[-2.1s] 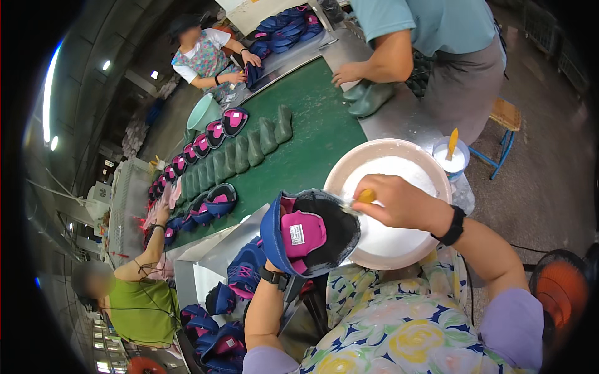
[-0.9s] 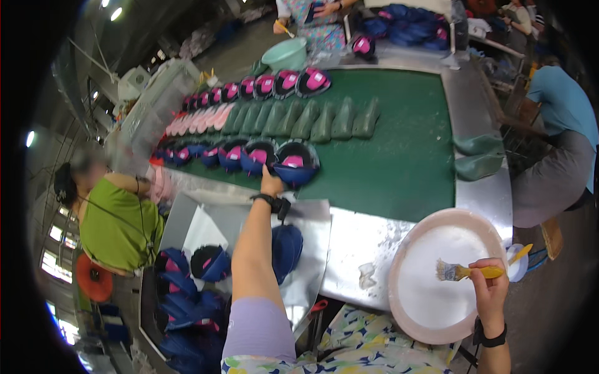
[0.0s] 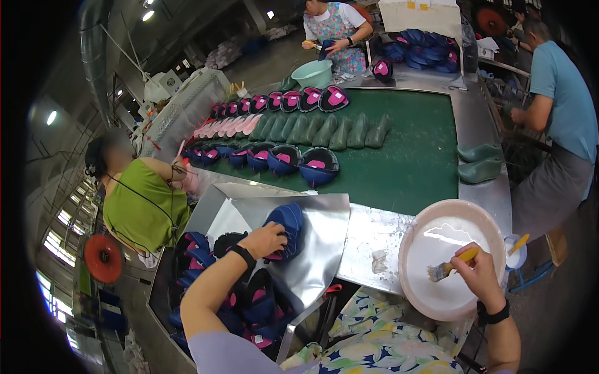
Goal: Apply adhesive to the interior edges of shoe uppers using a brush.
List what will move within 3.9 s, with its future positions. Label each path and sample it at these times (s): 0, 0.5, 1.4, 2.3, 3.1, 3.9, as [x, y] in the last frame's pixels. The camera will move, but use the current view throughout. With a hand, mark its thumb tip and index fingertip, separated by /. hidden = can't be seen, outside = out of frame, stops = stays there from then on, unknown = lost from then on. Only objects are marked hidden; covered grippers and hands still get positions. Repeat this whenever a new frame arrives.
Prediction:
yellow-handled glue brush: [453, 265] [460, 253] [476, 223] [461, 248] [455, 233] [477, 249]
navy shoe upper with pink tongue: [284, 230] [260, 206] [417, 227] [403, 262] [410, 259] [345, 189]
left hand: [280, 252]/[284, 247] [248, 206]/[246, 192] [380, 199]/[388, 196] [386, 249]/[398, 237] [385, 226]/[392, 223] [328, 197]/[331, 192]
right hand: [455, 262]/[459, 258] [457, 253]/[462, 251] [469, 222]/[480, 222] [452, 264]/[463, 250] [452, 244]/[459, 238] [479, 250]/[483, 245]

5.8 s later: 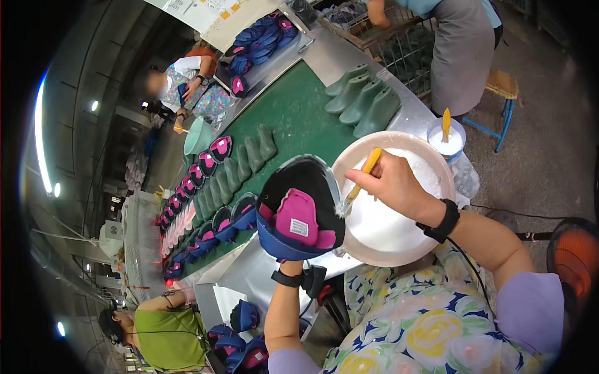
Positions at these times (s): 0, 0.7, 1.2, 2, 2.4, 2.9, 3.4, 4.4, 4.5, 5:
yellow-handled glue brush: [359, 180] [332, 232] [365, 195] [336, 248] [390, 176] [405, 175] [386, 199] [366, 178] [350, 176] [355, 188]
navy shoe upper with pink tongue: [299, 208] [329, 256] [331, 243] [291, 226] [265, 210] [240, 208] stops
navy shoe upper with pink tongue: [244, 315] [244, 315] [244, 315] [244, 315] [244, 315] [244, 315] [246, 269] [293, 240] [305, 231] [299, 211]
left hand: [286, 216]/[274, 205] [321, 242]/[324, 223] [309, 232]/[308, 214] [279, 235]/[272, 222] [267, 223]/[267, 218] [239, 244]/[228, 241] [238, 282]/[234, 276] [275, 242]/[274, 220] [284, 232]/[284, 209] [281, 217]/[263, 203]
right hand: [350, 176]/[366, 175] [339, 244]/[334, 232] [357, 200]/[364, 192] [340, 254]/[340, 241] [396, 175]/[394, 168] [409, 169]/[407, 166] [390, 194]/[390, 191] [363, 186]/[366, 175] [349, 182]/[356, 169] [346, 189]/[361, 184]

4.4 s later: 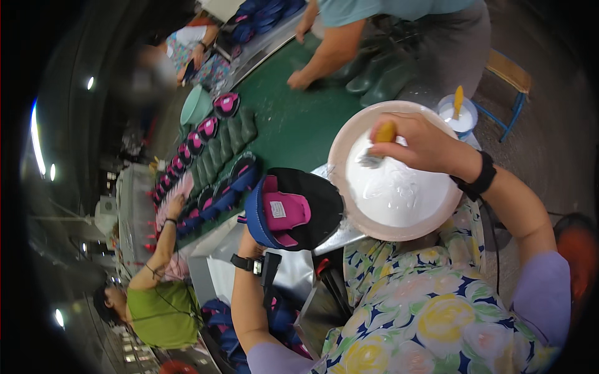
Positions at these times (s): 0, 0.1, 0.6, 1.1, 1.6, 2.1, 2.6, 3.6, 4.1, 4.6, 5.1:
yellow-handled glue brush: [379, 144] [363, 140] [367, 155] [359, 176] [343, 191] [375, 168] [363, 171] [344, 203] [419, 155] [390, 175] [390, 193]
navy shoe upper with pink tongue: [294, 209] [308, 199] [302, 176] [304, 179] [333, 224] [331, 211] [327, 211] [284, 192] [242, 167] [235, 169] [235, 169]
navy shoe upper with pink tongue: hidden hidden hidden hidden hidden hidden hidden hidden hidden [283, 311] [265, 249]
left hand: [273, 212]/[273, 188] [284, 200]/[284, 176] [281, 184]/[263, 168] [279, 192]/[258, 177] [309, 201]/[313, 186] [300, 198]/[302, 183] [298, 197]/[299, 182] [283, 206]/[275, 196] [252, 179]/[246, 175] [278, 298]/[262, 280] [250, 237]/[244, 234]
right hand: [376, 153]/[380, 141] [362, 146]/[370, 133] [358, 154]/[373, 150] [347, 175]/[364, 170] [351, 208]/[350, 195] [366, 173]/[375, 164] [360, 183]/[364, 170] [347, 207]/[347, 197] [426, 151]/[424, 144] [395, 167]/[392, 162] [394, 191]/[393, 184]

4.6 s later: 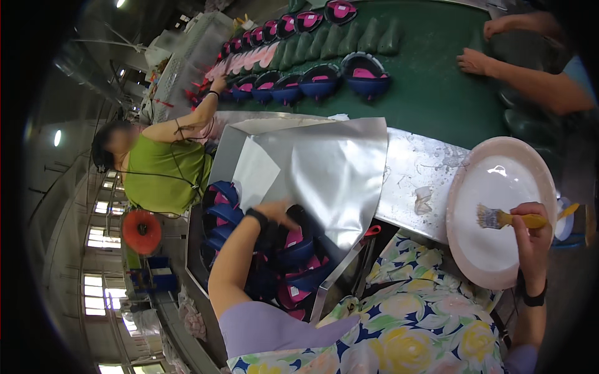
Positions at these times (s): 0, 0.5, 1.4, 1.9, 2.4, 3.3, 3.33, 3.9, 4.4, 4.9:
yellow-handled glue brush: [510, 220] [506, 238] [504, 220] [545, 187] [516, 203] [514, 206] [517, 206] [513, 218] [522, 214] [530, 225]
navy shoe upper with pink tongue: [294, 238] [330, 174] [377, 150] [442, 156] [435, 131] [446, 205] [446, 207] [441, 196] [398, 123] [365, 85]
left hand: [299, 224]/[292, 193] [324, 152]/[317, 142] [353, 141]/[356, 115] [423, 146]/[426, 115] [414, 122]/[403, 91] [449, 197]/[460, 174] [448, 196]/[460, 172] [434, 174]/[442, 149] [374, 130]/[371, 115] [336, 105]/[325, 92]
right hand: [518, 218]/[520, 213] [509, 239]/[514, 234] [496, 223]/[503, 217] [538, 189]/[546, 188] [521, 194]/[515, 198] [504, 213]/[514, 205] [507, 212]/[516, 204] [508, 223]/[516, 216] [522, 215]/[527, 211] [539, 222]/[539, 220]

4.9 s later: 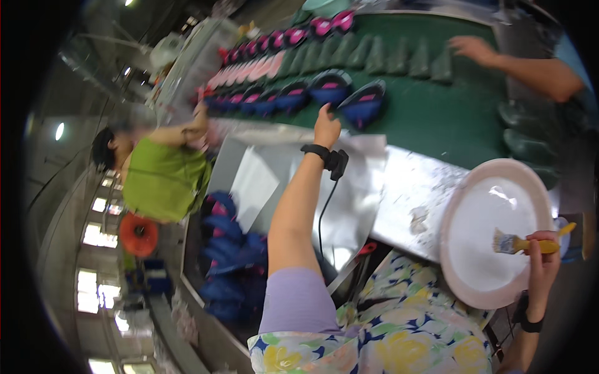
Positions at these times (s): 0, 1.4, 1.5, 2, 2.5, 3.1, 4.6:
yellow-handled glue brush: [524, 245] [471, 241] [487, 240] [541, 209] [507, 225] [494, 261] [507, 240]
navy shoe upper with pink tongue: hidden [412, 216] [412, 209] [521, 256] [501, 214] hidden hidden
left hand: [335, 121]/[325, 107] [359, 198]/[375, 191] [358, 180]/[367, 165] [431, 185]/[444, 164] [412, 153]/[411, 128] unknown
right hand: [533, 242]/[533, 239] [466, 251]/[474, 246] [481, 248]/[488, 240] [534, 212]/[541, 210] [510, 217]/[509, 219] [485, 274]/[497, 270] [497, 249]/[507, 237]

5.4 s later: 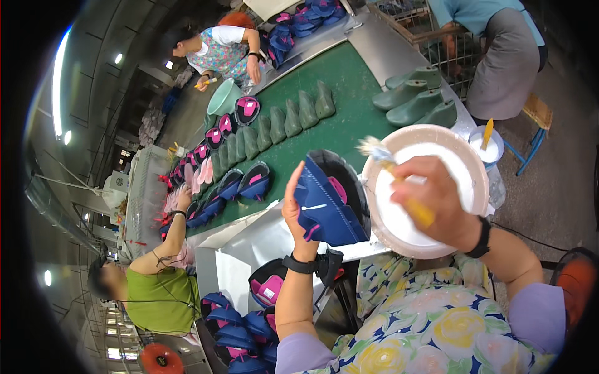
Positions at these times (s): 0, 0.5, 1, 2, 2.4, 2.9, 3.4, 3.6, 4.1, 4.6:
yellow-handled glue brush: [397, 180] [300, 173] [343, 145] [417, 125] [442, 154] [424, 174] [425, 195] [430, 185] [425, 182] [421, 140]
navy shoe upper with pink tongue: [331, 198] [365, 252] [356, 241] [272, 194] [269, 168] [264, 175] stops
navy shoe upper with pink tongue: [269, 283] [269, 283] [269, 283] [269, 283] [269, 283] [274, 286] [306, 238] [310, 236] [293, 214] [351, 192]
left hand: [322, 191]/[302, 164] [350, 212]/[348, 190] [345, 196]/[344, 172] [276, 196]/[267, 177] [270, 184]/[259, 178] [268, 287]/[257, 283] [310, 251]/[308, 236] [303, 250]/[309, 235] [267, 217]/[270, 204] [313, 191]/[305, 172]
right hand: [390, 204]/[390, 194] [303, 200]/[287, 188] [335, 181]/[318, 173] [413, 149]/[397, 138] [440, 162]/[433, 154] [428, 172]/[428, 165] [425, 195]/[431, 182] [421, 189]/[429, 180] [419, 189]/[422, 179] [408, 151]/[422, 141]

